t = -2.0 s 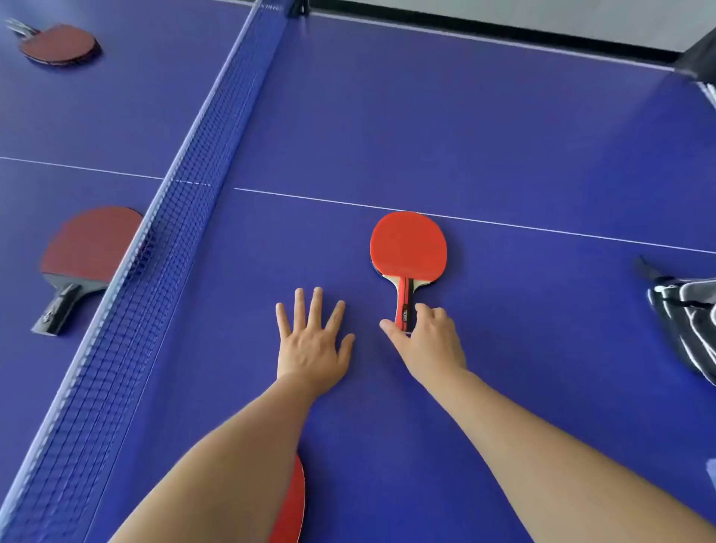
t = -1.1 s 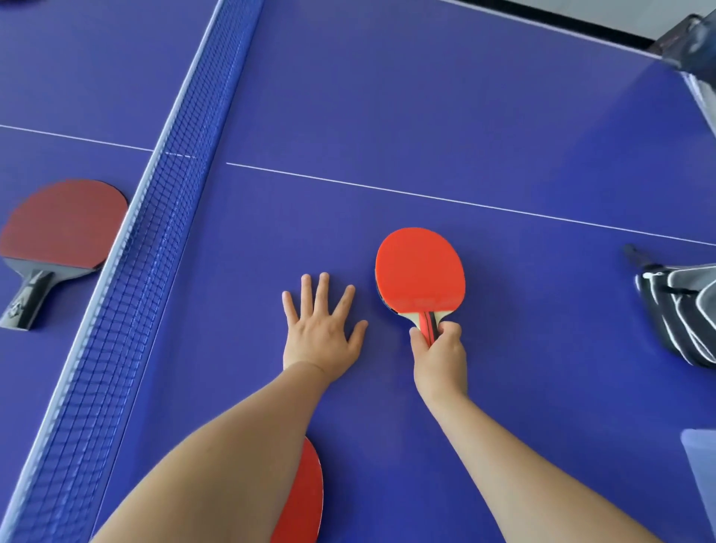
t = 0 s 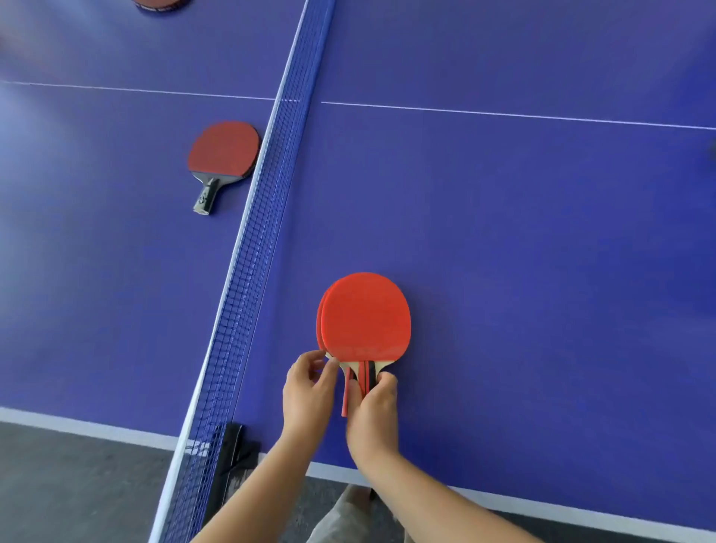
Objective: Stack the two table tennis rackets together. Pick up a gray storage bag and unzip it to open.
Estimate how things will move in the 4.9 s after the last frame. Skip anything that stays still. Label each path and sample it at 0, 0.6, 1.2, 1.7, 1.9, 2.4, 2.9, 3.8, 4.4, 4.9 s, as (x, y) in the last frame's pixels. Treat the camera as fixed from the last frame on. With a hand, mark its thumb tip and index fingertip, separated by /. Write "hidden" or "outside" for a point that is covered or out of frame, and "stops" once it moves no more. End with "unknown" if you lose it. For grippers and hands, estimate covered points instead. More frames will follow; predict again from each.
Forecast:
left hand: (333, 358)/(330, 355) (333, 368)/(325, 364) (336, 365)/(326, 361) (335, 361)/(324, 354) (331, 361)/(319, 353) (361, 360)/(348, 345) (563, 318)/(548, 299) outside outside outside
right hand: (357, 377)/(366, 381) (340, 387)/(352, 390) (343, 385)/(358, 388) (340, 380)/(356, 383) (340, 382)/(363, 379) (406, 388)/(425, 375) (694, 365)/(661, 343) outside outside outside

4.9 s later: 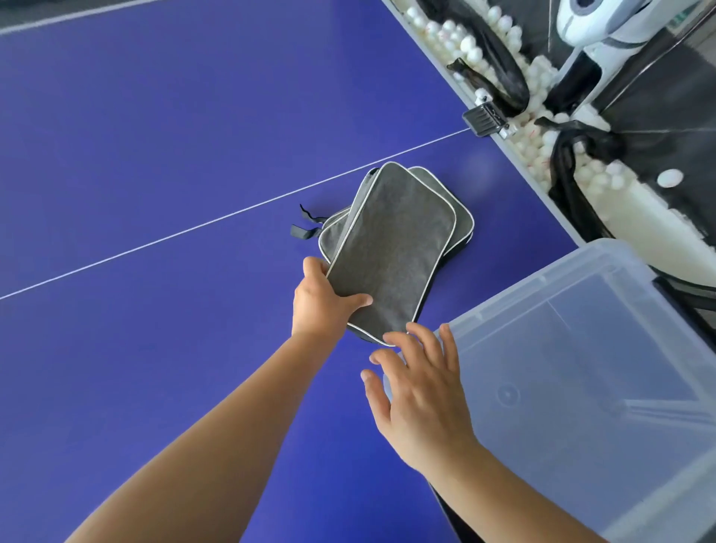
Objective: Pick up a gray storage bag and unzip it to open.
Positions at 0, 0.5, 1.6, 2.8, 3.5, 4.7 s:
gray zippered storage bag: (390, 253) (237, 365) outside outside outside outside
left hand: (371, 296)/(330, 278) (235, 426)/(171, 428) outside outside unknown
right hand: (371, 370)/(380, 363) (307, 455)/(329, 411) outside outside outside outside

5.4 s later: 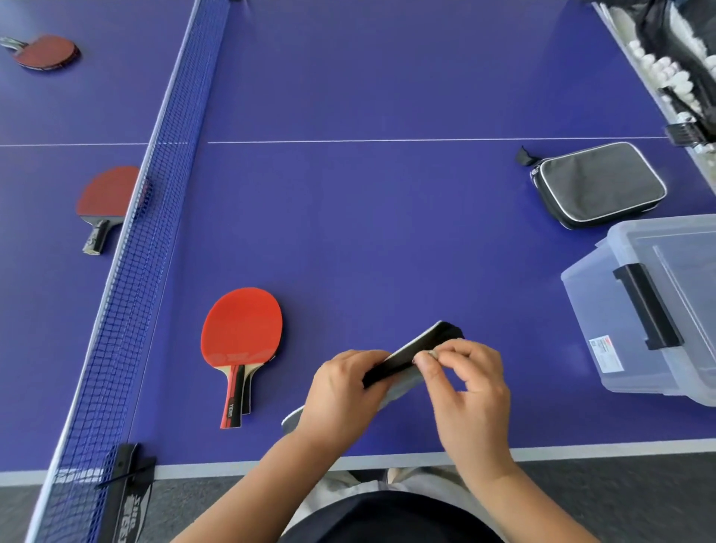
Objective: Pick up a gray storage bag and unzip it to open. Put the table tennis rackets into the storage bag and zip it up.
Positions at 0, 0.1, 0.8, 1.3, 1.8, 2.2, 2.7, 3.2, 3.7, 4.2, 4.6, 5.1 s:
red table tennis racket: (246, 346) (246, 346) (246, 346) (246, 346) (246, 346) (246, 346) (246, 346) (246, 346) (246, 346) (246, 346) (252, 345) (256, 334)
gray zippered storage bag: (386, 375) (379, 376) (402, 353) (391, 355) (392, 334) (384, 329) (384, 329) (395, 342) (392, 343) stops
left hand: (396, 374)/(394, 373) (381, 380)/(386, 370) (389, 369)/(379, 347) (381, 353)/(371, 332) (357, 355)/(374, 325) (339, 357)/(349, 325) (313, 343)/(297, 310) (306, 339)/(302, 316) (374, 359)/(363, 324) (323, 350)/(303, 316) (256, 385)/(217, 381) (245, 384)/(236, 382)
right hand: (422, 352)/(423, 359) (441, 341)/(442, 347) (474, 325)/(469, 325) (454, 318)/(472, 297) (362, 382)/(373, 332) (383, 375)/(406, 324) (454, 336)/(466, 316) (472, 308)/(475, 288) (411, 359)/(424, 328) (324, 355)/(345, 327) (254, 368)/(279, 353) (312, 365)/(329, 344)

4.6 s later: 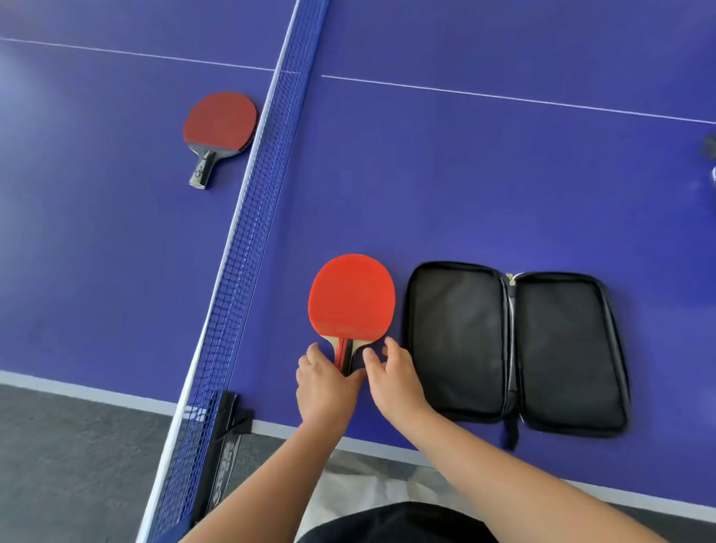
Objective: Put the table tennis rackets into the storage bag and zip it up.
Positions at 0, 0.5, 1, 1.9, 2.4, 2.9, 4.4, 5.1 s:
red table tennis racket: (350, 309) (351, 300) (553, 329) (568, 325) (567, 322) (570, 320) hidden hidden
red table tennis racket: (354, 317) (364, 307) hidden hidden (560, 329) (564, 326) hidden hidden
gray zippered storage bag: (512, 348) (512, 348) (512, 348) (512, 348) (512, 348) (512, 348) (602, 334) (567, 339)
left hand: (364, 364)/(319, 349) (355, 363)/(347, 358) (557, 399)/(551, 388) (591, 393)/(584, 390) (565, 342)/(553, 342) (556, 335)/(536, 315) (660, 362)/(670, 351) (605, 360)/(592, 327)
right hand: (368, 348)/(387, 334) (439, 362)/(452, 339) (607, 351)/(596, 332) (609, 338)/(597, 323) (605, 336)/(596, 323) (613, 332)/(605, 318) (661, 345)/(671, 315) (609, 323)/(617, 312)

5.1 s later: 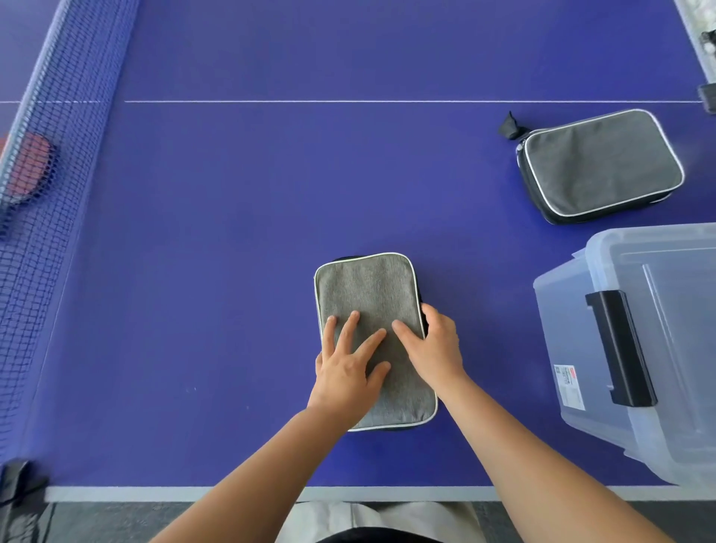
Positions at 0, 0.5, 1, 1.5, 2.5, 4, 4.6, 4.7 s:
gray zippered storage bag: (375, 340) (368, 349) (317, 372) (270, 407) (332, 395) (316, 387) (272, 405) (260, 410)
left hand: (387, 361)/(381, 328) (368, 381)/(366, 341) (240, 344)/(259, 344) (191, 366)/(193, 366) (270, 382)/(275, 387) (321, 396)/(322, 363) (297, 387)/(287, 373) (300, 396)/(289, 368)
right hand: (394, 321)/(417, 306) (368, 322)/(382, 301) (364, 399)/(358, 350) (344, 429)/(321, 386) (295, 408)/(289, 365) (435, 353)/(434, 354) (368, 354)/(364, 366) (353, 357)/(348, 366)

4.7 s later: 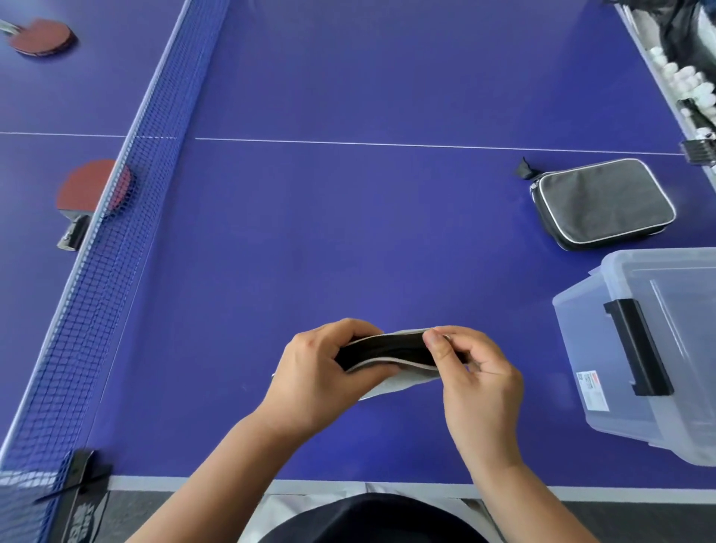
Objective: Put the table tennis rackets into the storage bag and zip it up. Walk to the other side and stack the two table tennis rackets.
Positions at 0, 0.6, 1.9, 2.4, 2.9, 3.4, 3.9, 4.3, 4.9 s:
gray zippered storage bag: (383, 358) (388, 348) (290, 330) (235, 277) (247, 233) (244, 230) (245, 236) stops
left hand: (394, 363)/(383, 341) (376, 366)/(367, 322) (239, 321)/(228, 315) (178, 259)/(182, 266) (201, 223)/(200, 221) (203, 244)/(186, 234) (211, 366)/(197, 344) outside outside
right hand: (436, 332)/(431, 340) (456, 319)/(458, 321) (358, 335)/(383, 309) (281, 276)/(287, 269) (281, 237)/(293, 235) (281, 245)/(307, 231) (281, 361)/(307, 334) outside/(298, 506) outside

